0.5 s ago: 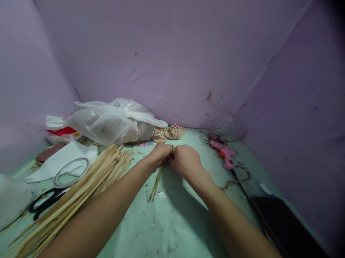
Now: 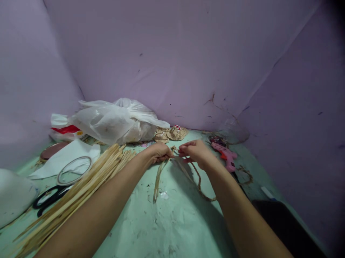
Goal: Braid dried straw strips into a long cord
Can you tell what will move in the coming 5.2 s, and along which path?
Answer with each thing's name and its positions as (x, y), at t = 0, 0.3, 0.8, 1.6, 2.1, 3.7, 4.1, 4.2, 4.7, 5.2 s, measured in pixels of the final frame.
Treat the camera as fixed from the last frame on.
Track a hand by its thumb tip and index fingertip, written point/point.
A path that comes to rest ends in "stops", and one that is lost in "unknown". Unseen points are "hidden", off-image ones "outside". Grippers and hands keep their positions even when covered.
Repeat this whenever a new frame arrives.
braided straw cord: (175, 153) (173, 154) (182, 163) (176, 153) stops
dried straw strip: hidden hidden hidden hidden hidden (118, 177) (147, 166) (154, 169) (153, 172) (156, 177)
left hand: (173, 156)/(170, 156) (171, 158)/(170, 158) (180, 166)/(177, 161) (174, 156)/(171, 159) (172, 157)/(171, 155) (130, 163)/(129, 159) (147, 156)/(150, 156) (157, 156)/(159, 157) (166, 159)/(168, 161) (170, 158)/(170, 159)
right hand: (179, 150)/(178, 150) (172, 157)/(173, 158) (176, 158)/(180, 157) (178, 160)/(176, 160) (173, 164)/(172, 161) (174, 157)/(176, 161) stops

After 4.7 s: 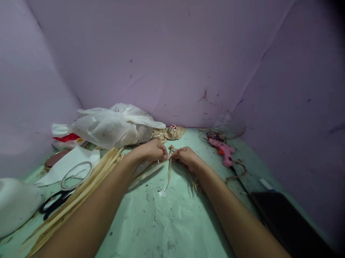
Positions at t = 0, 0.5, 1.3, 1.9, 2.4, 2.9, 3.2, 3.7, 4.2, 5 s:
dried straw strip: (150, 172) (154, 177) (159, 184) (169, 185) (183, 190) (189, 189) (194, 187) (190, 193) (191, 192) (194, 185)
dried straw strip: hidden hidden hidden (157, 181) (149, 178) (134, 162) stops
left hand: (162, 159)/(164, 161) (167, 157)/(168, 159) (169, 160)/(171, 161) (171, 157)/(167, 159) (157, 162)/(152, 159) (173, 159)/(176, 159) (171, 160)/(172, 161) (175, 159)/(169, 160) (173, 159)/(170, 159) (174, 159)/(173, 160)
right hand: (172, 157)/(172, 159) (171, 156)/(172, 159) (173, 158)/(170, 158) (173, 156)/(174, 156) (171, 156)/(171, 156) (172, 156)/(173, 158) (172, 160)/(172, 161) (175, 162)/(173, 159) stops

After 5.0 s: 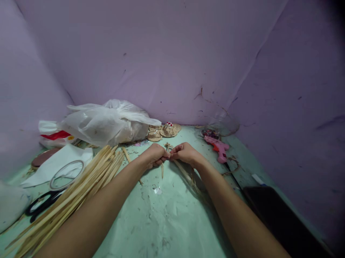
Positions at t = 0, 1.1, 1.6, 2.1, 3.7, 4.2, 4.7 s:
dried straw strip: (189, 181) (191, 185) (171, 181) (151, 177) (181, 177) hidden hidden
left hand: (170, 157)/(168, 157) (171, 156)/(168, 157) (168, 156)/(164, 154) (165, 154)/(161, 153) unknown
right hand: (172, 159)/(170, 157) (172, 159)/(170, 157) (166, 161)/(167, 159) (171, 148)/(169, 149) (168, 156)/(167, 156) (172, 158)/(169, 158) (168, 162)/(166, 161)

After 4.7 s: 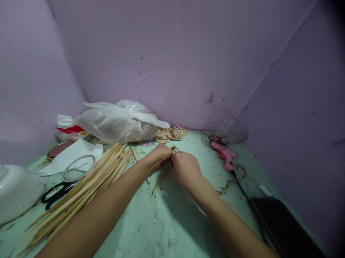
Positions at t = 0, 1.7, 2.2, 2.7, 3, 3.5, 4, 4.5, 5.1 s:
dried straw strip: hidden (180, 188) (178, 191) (167, 187) (168, 188) (146, 185) (155, 199) (185, 194) (187, 193)
left hand: (171, 158)/(170, 155) (173, 160)/(173, 162) (174, 160)/(172, 159) (173, 159)/(168, 159) (172, 160)/(168, 160) (165, 162)/(166, 164) (179, 170)/(178, 170) (137, 155)/(135, 152) (138, 156)/(132, 154)
right hand: (175, 164)/(173, 164) (173, 160)/(172, 162) (178, 163)/(177, 162) (180, 152)/(178, 156) (172, 157)/(172, 160) (172, 160)/(174, 163) (176, 163)/(176, 162) (174, 161)/(172, 160) (173, 161)/(173, 162)

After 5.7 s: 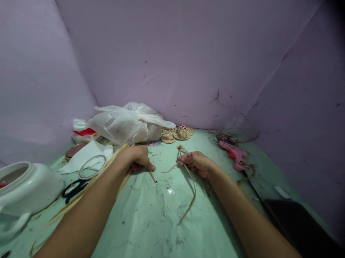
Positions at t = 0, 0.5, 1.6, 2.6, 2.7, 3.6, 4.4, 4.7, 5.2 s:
dried straw strip: (194, 193) (194, 193) (194, 193) (193, 193) (193, 193) (196, 199) (205, 202) (201, 200) (195, 197)
dried straw strip: (150, 172) (149, 173) (151, 183) (162, 176) (165, 179) (173, 185) (177, 184) (173, 186) (171, 181)
left hand: (154, 171)/(143, 166) (155, 167)/(143, 163) (164, 160)/(162, 158) (176, 163)/(177, 163) (177, 159)/(176, 163) (178, 163)/(180, 164) (179, 162)/(178, 161) (177, 161)/(177, 160) (178, 159)/(176, 160)
right hand: (180, 161)/(179, 161) (179, 161)/(179, 161) (180, 160)/(179, 160) (181, 159)/(180, 160) (180, 159)/(181, 161) (181, 162)/(178, 160) (184, 165)/(183, 164) (176, 169)/(175, 167) unknown

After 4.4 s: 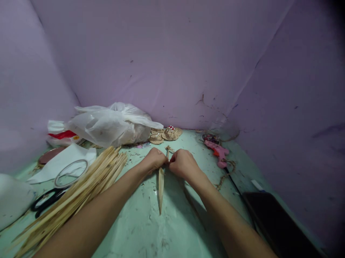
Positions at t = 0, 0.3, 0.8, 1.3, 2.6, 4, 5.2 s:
dried straw strip: (191, 201) (187, 199) (182, 197) (189, 200) hidden hidden hidden
dried straw strip: (161, 186) (158, 189) (156, 184) (157, 184) (171, 192) (187, 187) (183, 171)
left hand: (166, 163)/(165, 162) (164, 162)/(164, 161) (165, 160)/(163, 161) (166, 161)/(165, 163) (168, 158)/(166, 150) (165, 163)/(164, 164) (165, 162)/(166, 162)
right hand: (171, 165)/(170, 165) (163, 170)/(162, 169) unknown

